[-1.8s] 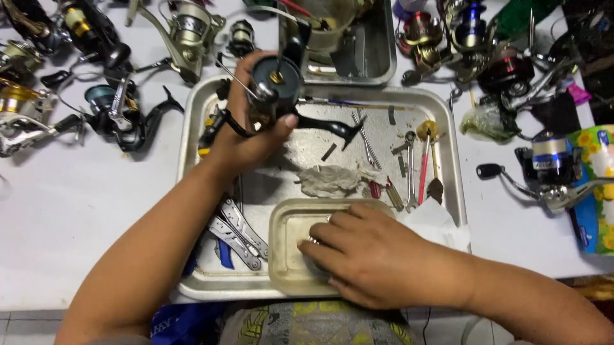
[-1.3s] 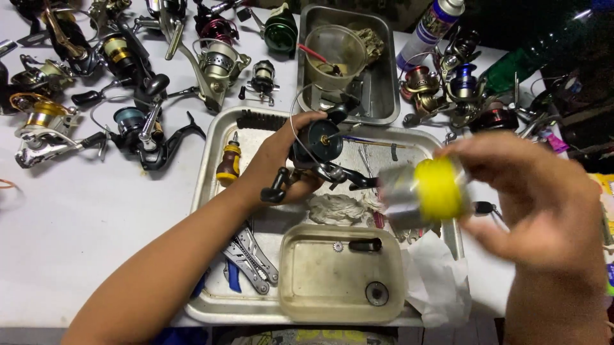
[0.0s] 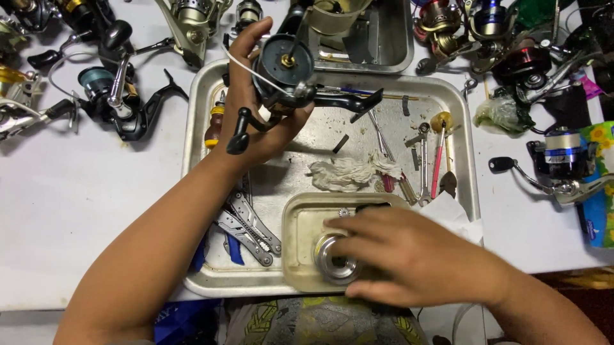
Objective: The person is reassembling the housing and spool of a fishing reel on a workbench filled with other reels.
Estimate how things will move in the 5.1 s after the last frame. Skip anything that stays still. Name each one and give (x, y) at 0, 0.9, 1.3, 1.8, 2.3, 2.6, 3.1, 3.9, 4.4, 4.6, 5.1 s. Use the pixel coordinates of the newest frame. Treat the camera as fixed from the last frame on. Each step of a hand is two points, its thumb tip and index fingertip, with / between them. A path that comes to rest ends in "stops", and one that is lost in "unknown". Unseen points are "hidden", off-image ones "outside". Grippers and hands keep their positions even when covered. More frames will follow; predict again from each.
black spinning reel body: (283, 79) (290, 83) (296, 91) (308, 104) (313, 107) (314, 106) (318, 120) (295, 96) (283, 85) (286, 87) (307, 96)
silver spool with yellow line: (337, 259) (337, 259) (337, 259) (337, 259) (337, 259) (337, 259) (337, 259) (337, 259) (334, 262) (340, 268) (422, 24)
small silver toothed washer: (343, 212) hidden hidden hidden (380, 72) (369, 78) (374, 97) (315, 67) (305, 61) (307, 66) hidden
left hand: (304, 103)/(267, 25) (313, 109)/(277, 28) (314, 113)/(288, 35) (313, 138)/(305, 51) (314, 142)/(310, 53) (317, 140)/(313, 46) (317, 147)/(329, 52) (315, 126)/(287, 33) (308, 115)/(284, 40) (307, 115)/(286, 48) (312, 131)/(303, 51)
right hand: (344, 294)/(329, 249) (359, 219)/(345, 208) (355, 216)/(346, 209) (419, 106)/(428, 87) (386, 89)/(385, 52) (376, 94)/(373, 63) (382, 98)/(362, 75) (410, 78)/(424, 30) (339, 286)/(314, 267) (336, 301)/(310, 265) (490, 7)/(460, 0)

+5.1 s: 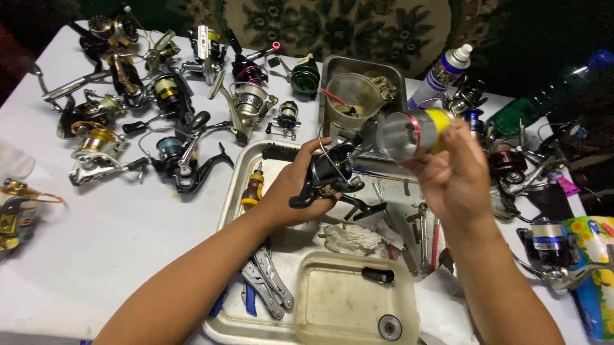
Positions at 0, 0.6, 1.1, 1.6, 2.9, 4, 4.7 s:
black spinning reel body: (331, 174) (336, 181) (336, 180) (332, 181) (318, 182) (326, 182) (326, 186)
silver spool with yellow line: (414, 134) (395, 147) (384, 151) (368, 158) (355, 148) (360, 159) (363, 169)
right hand: (455, 132)/(438, 124) (427, 133)/(420, 142) (407, 150)/(411, 151) (376, 172)/(392, 159) (370, 165)/(373, 139) (376, 179)/(377, 151) (378, 199)/(385, 163)

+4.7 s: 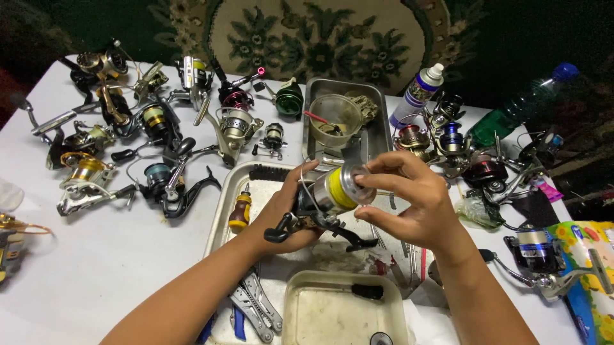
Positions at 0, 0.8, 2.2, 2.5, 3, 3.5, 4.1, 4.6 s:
silver spool with yellow line: (342, 188) (347, 192) (344, 197) (344, 194) (342, 188) (346, 193) (337, 194) (340, 204)
right hand: (357, 216)/(361, 181) (352, 214)/(360, 190) (338, 215)/(359, 183) (343, 220)/(359, 180) (346, 215)/(357, 177) (350, 224)/(347, 163) (354, 221)/(324, 185) (341, 206)/(345, 187)

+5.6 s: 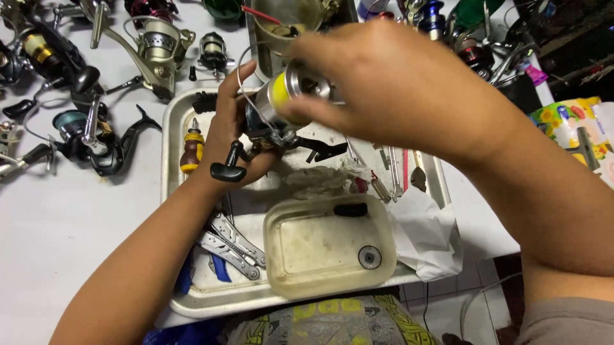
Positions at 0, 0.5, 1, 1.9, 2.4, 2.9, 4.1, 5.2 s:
black spinning reel body: (262, 125) (259, 126) (259, 125) (246, 115) (259, 129) (260, 129) (268, 130) (269, 133)
silver spool with yellow line: (291, 93) (290, 90) (290, 87) (273, 73) (286, 99) (290, 104) (305, 112) (306, 111)
round black drag knob: (369, 257) (369, 257) (369, 257) (366, 264) (365, 267) (353, 193) (335, 102) (329, 105)
left hand: (277, 142)/(251, 63) (275, 135)/(248, 64) (274, 137)/(250, 69) (275, 133)/(244, 74) (276, 144)/(255, 79) (276, 150)/(263, 84) (277, 156)/(281, 84) (290, 153)/(281, 84)

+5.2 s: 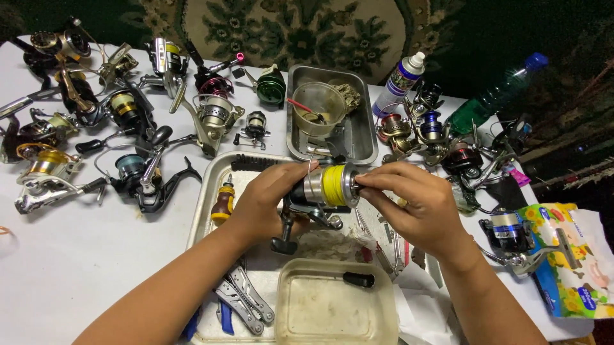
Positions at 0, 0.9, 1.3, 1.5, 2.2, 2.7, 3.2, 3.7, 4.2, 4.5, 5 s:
left hand: (313, 216)/(317, 163) (311, 218)/(313, 165) (317, 217)/(308, 165) (305, 206)/(310, 164) (309, 208)/(315, 164) (310, 207)/(319, 163) (311, 206)/(316, 160) (309, 203)/(313, 157) (310, 204)/(314, 159) (312, 206)/(315, 161) (306, 207)/(304, 163)
right hand: (362, 187)/(359, 180) (378, 196)/(361, 191) (363, 196)/(368, 176) (365, 186)/(376, 208) (370, 188)/(373, 201) (367, 195)/(381, 183) (372, 182)/(376, 172) (366, 182)/(374, 171) (367, 180)/(369, 180) (369, 183)/(377, 171) (366, 179)/(366, 163)

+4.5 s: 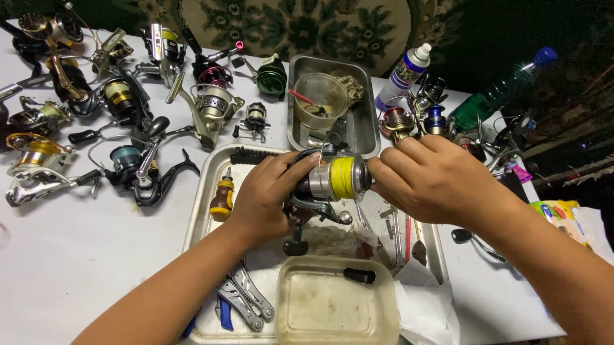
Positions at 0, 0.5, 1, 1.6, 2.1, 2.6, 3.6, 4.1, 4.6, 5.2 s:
black spinning reel body: (304, 189) (301, 183) (306, 188) (307, 189) (309, 187) (311, 190) (319, 195) (324, 194) (319, 195) (314, 190)
silver spool with yellow line: (339, 178) (336, 172) (341, 178) (342, 179) (345, 176) (349, 181) (355, 192) (358, 195) (353, 193) (348, 184)
round black drag knob: (366, 176) (362, 170) (367, 178) (366, 180) (367, 176) (371, 180) (378, 191) (379, 196) (377, 192) (372, 186)
left hand: (314, 201)/(318, 155) (307, 202)/(306, 157) (311, 200)/(313, 163) (305, 195)/(317, 160) (310, 196)/(321, 159) (308, 200)/(321, 164) (315, 197)/(333, 175) (308, 189)/(338, 183) (308, 211)/(330, 175) (314, 206)/(327, 166)
right hand: (374, 179)/(383, 167) (371, 175)/(371, 158) (368, 176)/(376, 162) (375, 169)/(373, 201) (373, 173)/(375, 180) (376, 189)/(373, 166) (376, 210)/(379, 177) (372, 218)/(378, 186) (376, 210)/(379, 185) (382, 175)/(377, 199)

